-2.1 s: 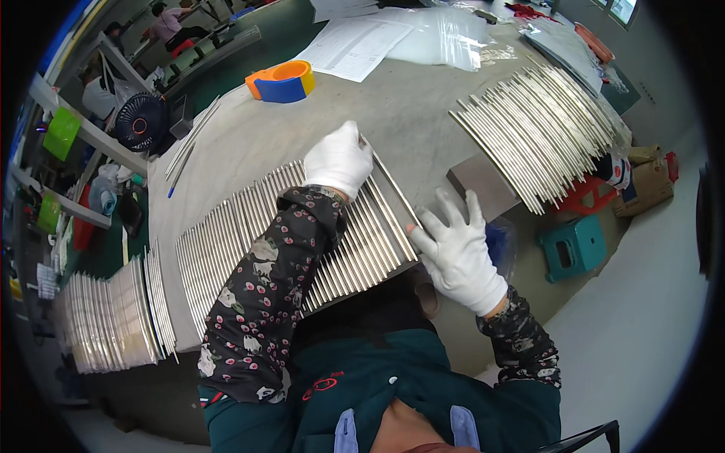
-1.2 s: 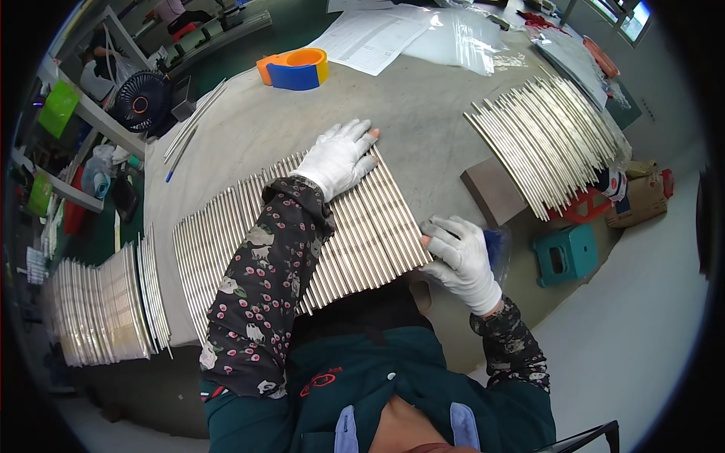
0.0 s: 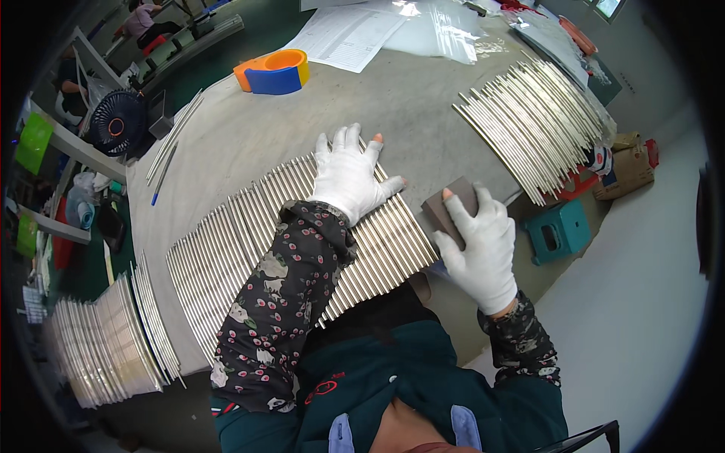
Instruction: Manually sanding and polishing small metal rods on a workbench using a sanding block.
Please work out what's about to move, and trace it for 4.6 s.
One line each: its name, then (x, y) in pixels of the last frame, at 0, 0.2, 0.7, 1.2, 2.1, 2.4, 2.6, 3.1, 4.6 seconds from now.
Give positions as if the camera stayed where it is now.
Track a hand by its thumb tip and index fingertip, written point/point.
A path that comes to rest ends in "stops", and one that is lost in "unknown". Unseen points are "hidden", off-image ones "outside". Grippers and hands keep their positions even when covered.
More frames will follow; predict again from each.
brown sanding block: (452, 210) (438, 217) (436, 215) (467, 205) (479, 174) (478, 173) stops
row of metal rods: (358, 243) (359, 242) (360, 243) (359, 240) (316, 214) (304, 230) (303, 233) (300, 236) (283, 257)
left hand: (399, 183)/(374, 138) (402, 183)/(376, 139) (401, 182)/(374, 140) (399, 186)/(373, 141) (405, 274)/(416, 208) (422, 312)/(434, 265) (423, 308)/(439, 258) (441, 299)/(460, 246) (418, 342)/(444, 289)
right hand: (442, 235)/(448, 193) (431, 241)/(434, 202) (429, 242)/(430, 205) (457, 226)/(466, 190) (468, 190)/(477, 160) (468, 189)/(478, 159) (469, 188)/(479, 158) (470, 188)/(479, 158) (474, 182)/(481, 152)

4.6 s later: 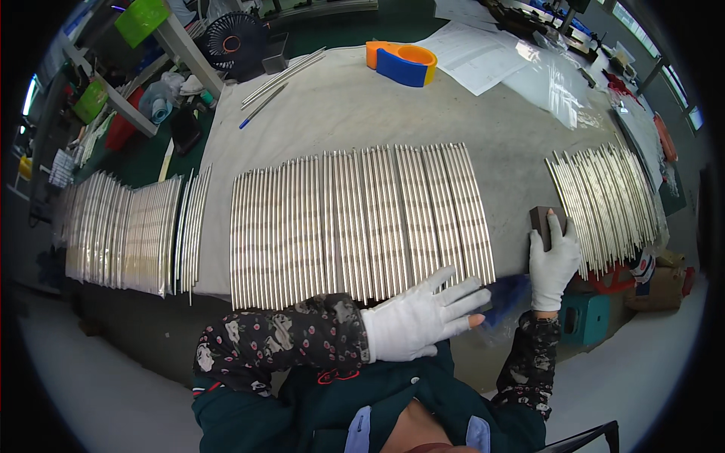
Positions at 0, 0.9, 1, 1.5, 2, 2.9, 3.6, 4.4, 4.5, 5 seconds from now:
brown sanding block: (547, 225) (543, 217) (543, 217) (543, 217) (543, 217) (543, 217) (543, 217) (536, 208) (533, 208) (522, 241)
thin metal rod: hidden (411, 218) (411, 218) (411, 218) (411, 218) (405, 219) (490, 239) (491, 236) (491, 236) (490, 218)
row of metal rods: (362, 224) (358, 224) (358, 223) (358, 222) (358, 222) (414, 209) stops
left hand: (433, 355)/(479, 316) (389, 329)/(410, 274) (386, 329)/(407, 275) (381, 330)/(402, 277) (384, 327)/(404, 276) (372, 222)/(372, 202) (483, 171)/(479, 177) (495, 193)/(492, 192) stops
right hand: (537, 235)/(553, 212) (447, 286)/(464, 240) (442, 288)/(459, 240) (439, 289)/(455, 243) (409, 294)/(413, 279) (408, 291)/(409, 283) (494, 311)/(507, 316) (523, 219)/(552, 193) (519, 224)/(543, 197) (498, 270)/(521, 238)

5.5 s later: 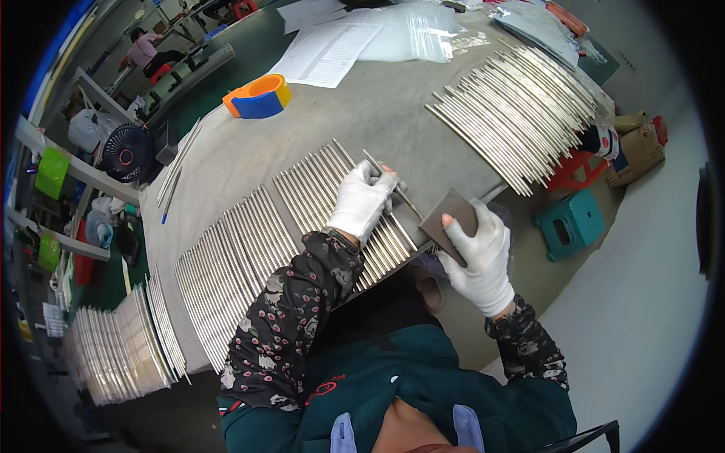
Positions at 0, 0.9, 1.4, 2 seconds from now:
brown sanding block: (451, 224) (443, 222) (416, 197) (423, 209)
thin metal rod: (416, 212) (409, 211) (385, 188) (396, 198)
right hand: (444, 252)/(446, 217) (437, 251)/(437, 215) (413, 228)/(411, 190) (420, 236)/(418, 201)

